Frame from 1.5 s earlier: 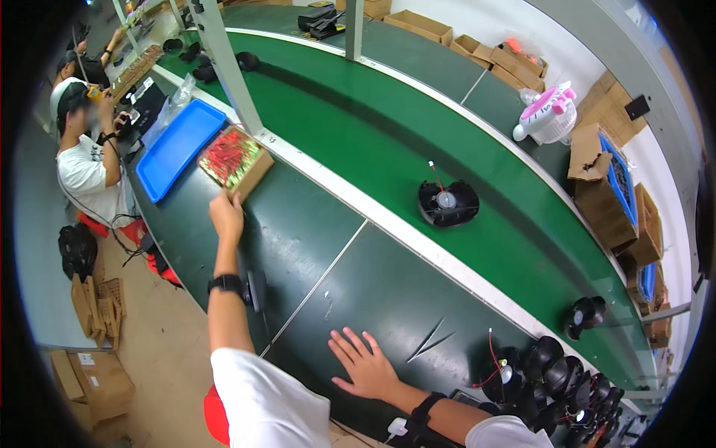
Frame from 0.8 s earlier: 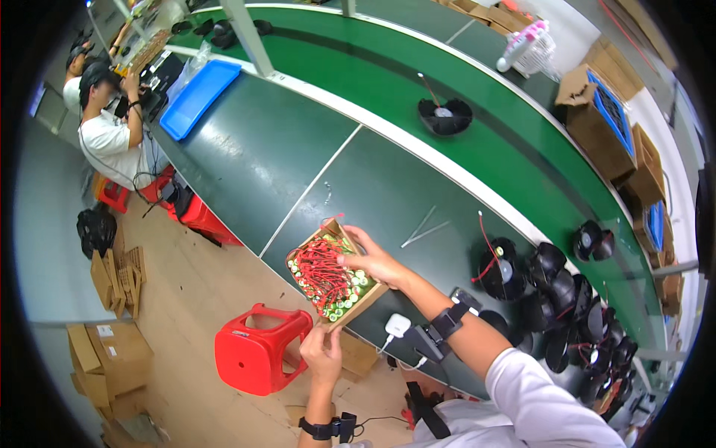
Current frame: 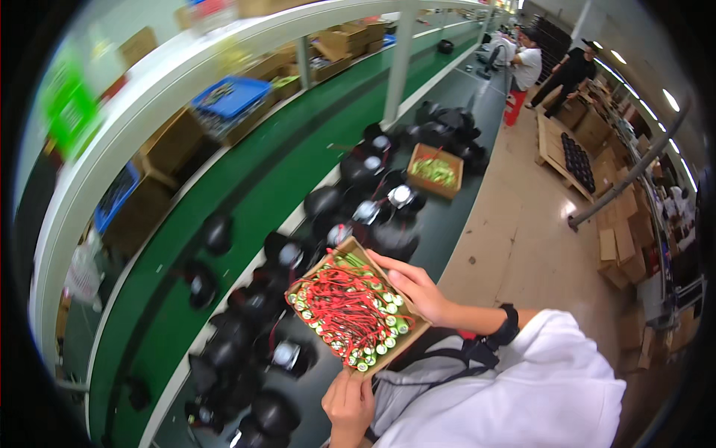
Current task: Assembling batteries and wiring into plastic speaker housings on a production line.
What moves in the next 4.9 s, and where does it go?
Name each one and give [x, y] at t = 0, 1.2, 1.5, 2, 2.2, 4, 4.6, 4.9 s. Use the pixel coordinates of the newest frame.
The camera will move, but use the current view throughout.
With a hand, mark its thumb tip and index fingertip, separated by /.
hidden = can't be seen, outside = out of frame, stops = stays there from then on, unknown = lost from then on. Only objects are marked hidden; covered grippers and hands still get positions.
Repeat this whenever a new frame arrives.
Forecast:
cardboard box full of upright wired batteries: [355, 307] [488, 126] stops
left hand: [367, 374]/[359, 371] [515, 195]/[515, 192] [476, 256]/[477, 254] outside outside [401, 395]/[404, 391] [380, 376]/[381, 374] [387, 376]/[387, 374]
right hand: [387, 273]/[367, 254] [500, 141]/[496, 141] [512, 148]/[512, 148] [451, 366]/[446, 368] [476, 359]/[473, 357] [446, 287]/[444, 288] [470, 267]/[465, 268] [483, 234]/[465, 230]

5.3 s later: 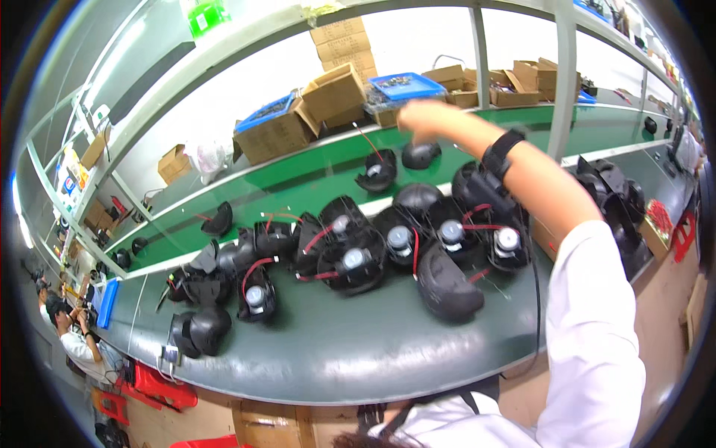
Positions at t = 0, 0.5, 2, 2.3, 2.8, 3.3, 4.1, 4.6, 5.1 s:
black housing half with speaker and wire: [378, 171] [391, 164] [394, 344] [400, 346] [399, 350] [381, 333] [340, 349] [347, 351] [347, 352]
black domed housing cover: [421, 155] [421, 155] [421, 155] [421, 155] [462, 150] [485, 147] [448, 215] stops
black housing half with speaker and wire: [218, 220] [218, 220] [218, 220] [218, 220] [218, 220] [218, 220] [218, 220] [309, 194] [320, 238]
left hand: [332, 414]/[337, 411] [331, 408]/[340, 404] [409, 372]/[405, 341] [403, 357]/[404, 332] [407, 362]/[407, 346] [390, 360]/[386, 344] [358, 367]/[349, 346] [371, 364]/[361, 345] [363, 359]/[358, 342]
right hand: [426, 142]/[404, 127] [402, 166]/[397, 157] [407, 363]/[403, 355] [393, 353]/[397, 339] [417, 187]/[408, 168] [466, 138]/[471, 133] [362, 184]/[332, 178] [320, 180]/[319, 178] [345, 210]/[336, 206]

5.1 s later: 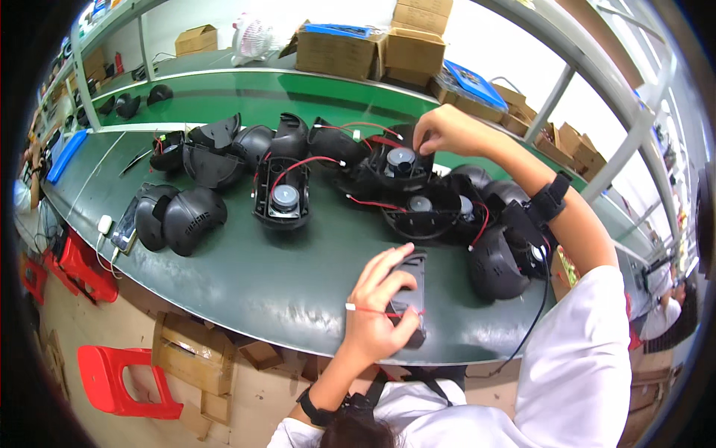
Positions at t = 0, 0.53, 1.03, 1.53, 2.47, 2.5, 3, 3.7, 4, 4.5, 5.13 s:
black housing half with speaker and wire: [403, 298] [435, 309] [460, 304] [474, 305] [466, 314] [466, 314] [468, 312] [466, 333] [467, 333] [474, 333] [481, 340]
green battery with red lead: hidden hidden hidden hidden [600, 288] [600, 289] [611, 303] [486, 315] [480, 321] [487, 326] [491, 337]
left hand: [409, 311]/[409, 291] [437, 321]/[438, 298] [465, 314]/[465, 293] [472, 310]/[462, 287] [460, 318]/[450, 301] [460, 318]/[450, 301] [463, 317]/[452, 301] [452, 346]/[453, 330] [456, 345]/[458, 328] [464, 341]/[469, 329] [489, 341]/[486, 338]
right hand: [426, 153]/[418, 145] [466, 303]/[464, 293] [470, 338]/[472, 320] [505, 333]/[517, 300] [596, 289]/[599, 284] [597, 290]/[600, 285] [604, 312]/[608, 308] [493, 321]/[503, 295] [473, 330]/[493, 307] [494, 330]/[495, 307] [490, 338]/[490, 309]

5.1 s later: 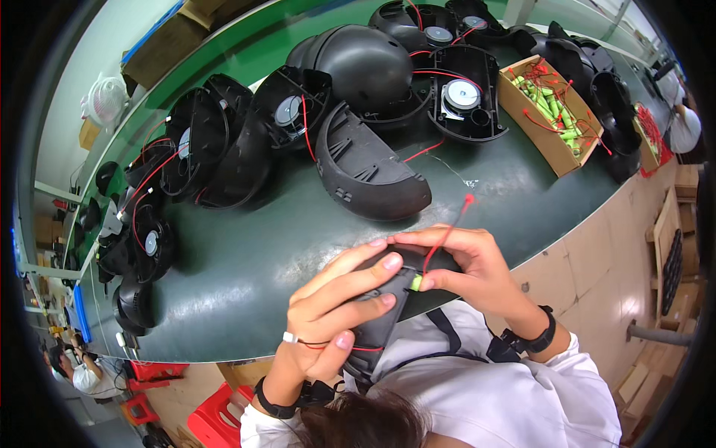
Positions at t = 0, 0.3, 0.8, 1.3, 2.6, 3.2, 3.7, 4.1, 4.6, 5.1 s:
black housing half with speaker and wire: [380, 308] [375, 301] [388, 300] [394, 303] [302, 305] [293, 311] [285, 318] [267, 316] stops
black domed housing cover: [359, 67] [359, 67] [359, 67] [359, 67] outside [361, 267] [351, 289] [355, 280] [331, 281] [334, 290]
green battery with red lead: [416, 282] [406, 265] [417, 266] [427, 267] hidden hidden hidden [270, 273] [274, 277] hidden
left hand: [358, 333]/[390, 301] [354, 321]/[387, 280] [392, 327]/[418, 291] [388, 324]/[416, 283] [290, 289]/[293, 261] [276, 313]/[290, 278] [276, 328]/[299, 290] [243, 324]/[268, 284] [260, 328]/[281, 283] [261, 328]/[282, 287]
right hand: [416, 284]/[400, 238] [416, 267]/[414, 224] [423, 299]/[417, 262] [426, 277]/[403, 233] [412, 6]/outside [379, 277]/[336, 269] [346, 311]/[316, 225] [365, 336]/[330, 348] [341, 315]/[315, 212] [318, 301]/[278, 230]

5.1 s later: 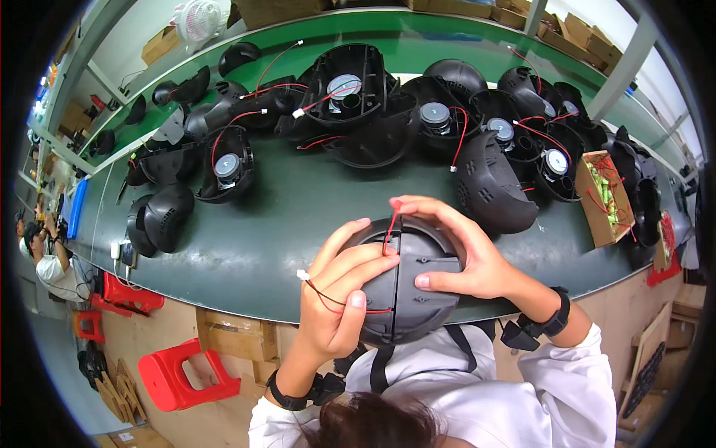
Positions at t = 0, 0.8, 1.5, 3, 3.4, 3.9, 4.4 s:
black housing half with speaker and wire: [375, 282] [373, 284] [373, 268] [382, 267] [380, 271] [382, 266] [375, 263]
black domed housing cover: [428, 278] [432, 280] [424, 264] [432, 265] [434, 270] [432, 266] [431, 262]
left hand: [366, 290]/[394, 258] [367, 296]/[396, 262] [371, 279]/[393, 243] [379, 282]/[402, 246] [374, 289]/[398, 252] [378, 292]/[400, 261] [377, 317]/[381, 225]
right hand: [413, 283]/[404, 206] [417, 282]/[399, 214] [413, 261]/[391, 192] [425, 254]/[397, 193] [422, 262]/[398, 199] [453, 223]/[386, 206] [445, 223]/[394, 204]

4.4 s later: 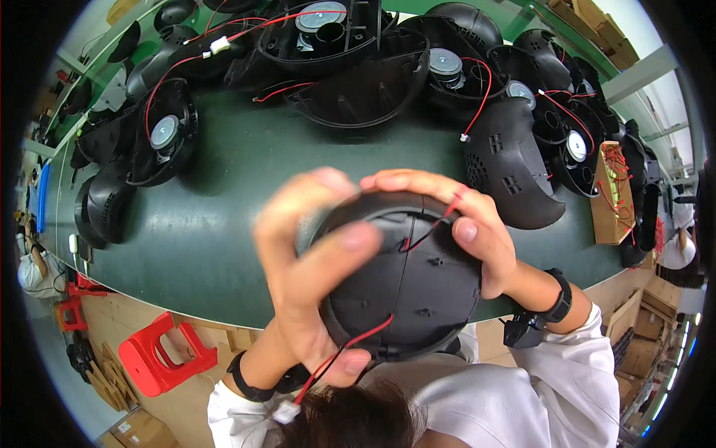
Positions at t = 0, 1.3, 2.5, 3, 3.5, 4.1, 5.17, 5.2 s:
black housing half with speaker and wire: [360, 280] [369, 289] [457, 266] [456, 260] [433, 330] [444, 328] [437, 330] [431, 332]
black domed housing cover: [439, 280] [426, 263] [508, 311] [488, 327] [451, 234] [455, 236] [445, 254] [435, 257]
left hand: [367, 362]/[371, 232] [414, 354]/[309, 224] [506, 376]/[454, 283] [486, 419]/[483, 298] [390, 446]/[305, 200] [323, 405]/[341, 187] [363, 328]/[415, 218] [344, 325]/[412, 226]
right hand: [460, 224]/[383, 183] [477, 220]/[405, 165] [493, 231]/[441, 218] [494, 228]/[442, 220] [550, 249]/[502, 178] [541, 233]/[487, 178] [534, 243]/[473, 194] [530, 245]/[468, 197]

